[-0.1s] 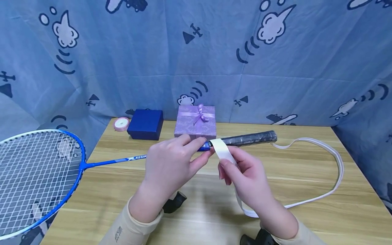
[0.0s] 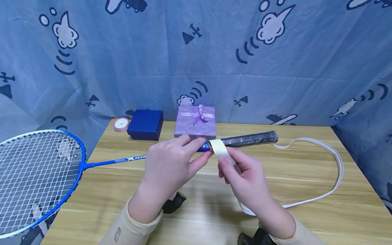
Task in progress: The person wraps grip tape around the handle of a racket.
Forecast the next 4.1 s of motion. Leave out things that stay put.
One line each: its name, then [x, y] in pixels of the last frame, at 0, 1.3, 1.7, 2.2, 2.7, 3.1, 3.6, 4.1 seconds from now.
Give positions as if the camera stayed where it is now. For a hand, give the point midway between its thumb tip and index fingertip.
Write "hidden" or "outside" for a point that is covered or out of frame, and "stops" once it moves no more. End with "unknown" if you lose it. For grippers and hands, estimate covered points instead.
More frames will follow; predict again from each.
blue and white badminton racket: [124, 161] [122, 162] [123, 161] [126, 163] [127, 163] [127, 162] [133, 159] [129, 157]
white grip tape: [223, 153] [213, 155] [213, 151] [215, 149] [215, 149] [215, 151] [224, 151] [220, 150]
left hand: [214, 149] [209, 143] [209, 145] [212, 147] [213, 149] [213, 153] [215, 151] [206, 148]
right hand: [224, 157] [219, 163] [220, 159] [214, 161] [215, 161] [216, 153] [226, 156] [220, 152]

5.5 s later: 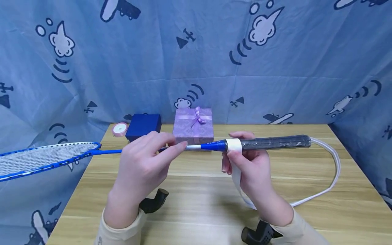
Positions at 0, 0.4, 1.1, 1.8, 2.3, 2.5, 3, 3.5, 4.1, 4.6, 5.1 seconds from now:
blue and white badminton racket: [136, 150] [150, 141] [154, 139] [156, 141] [156, 143] [156, 146] [157, 145] [158, 146] [158, 147] [154, 150] [154, 151]
white grip tape: [234, 146] [251, 138] [255, 138] [251, 143] [255, 143] [254, 146] [251, 147] [253, 146] [254, 140] [249, 144] [249, 143]
left hand: [186, 145] [176, 138] [161, 133] [154, 134] [156, 138] [165, 141] [162, 144] [164, 146] [165, 149] [162, 152] [161, 152]
right hand: [235, 143] [250, 137] [258, 137] [252, 143] [255, 141] [255, 144] [252, 142] [251, 143] [259, 139] [253, 142] [253, 143]

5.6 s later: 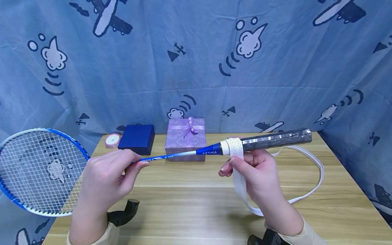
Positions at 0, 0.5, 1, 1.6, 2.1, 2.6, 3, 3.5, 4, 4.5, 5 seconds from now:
left hand: [150, 164] [149, 168] [150, 153] [158, 154] [155, 157] [157, 159] [157, 160] [156, 161] [153, 158] stops

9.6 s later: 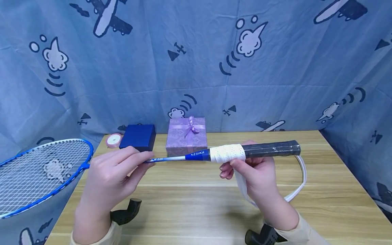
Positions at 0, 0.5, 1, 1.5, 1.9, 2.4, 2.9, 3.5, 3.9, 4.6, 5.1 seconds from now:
right hand: [238, 155] [236, 150] [236, 151] [237, 152] [237, 155] [237, 155] [237, 155] [236, 152] [235, 150] [237, 155] [236, 147]

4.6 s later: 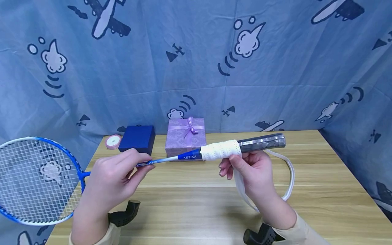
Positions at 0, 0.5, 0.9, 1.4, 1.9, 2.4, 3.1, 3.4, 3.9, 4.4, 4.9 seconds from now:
blue and white badminton racket: [129, 166] [127, 167] [127, 167] [127, 167] [125, 167] [129, 161] [133, 151] [133, 153] stops
white grip tape: [225, 150] [223, 149] [224, 152] [225, 153] [224, 152] [232, 150] [245, 145] [246, 144] [245, 148] stops
left hand: [160, 166] [157, 165] [157, 165] [160, 166] [159, 164] [150, 157] [134, 148] [131, 152] [125, 156] [127, 154] [133, 153]
right hand: [236, 155] [234, 147] [236, 152] [238, 155] [235, 150] [245, 150] [258, 145] [259, 143] [257, 145] [255, 145] [255, 148]

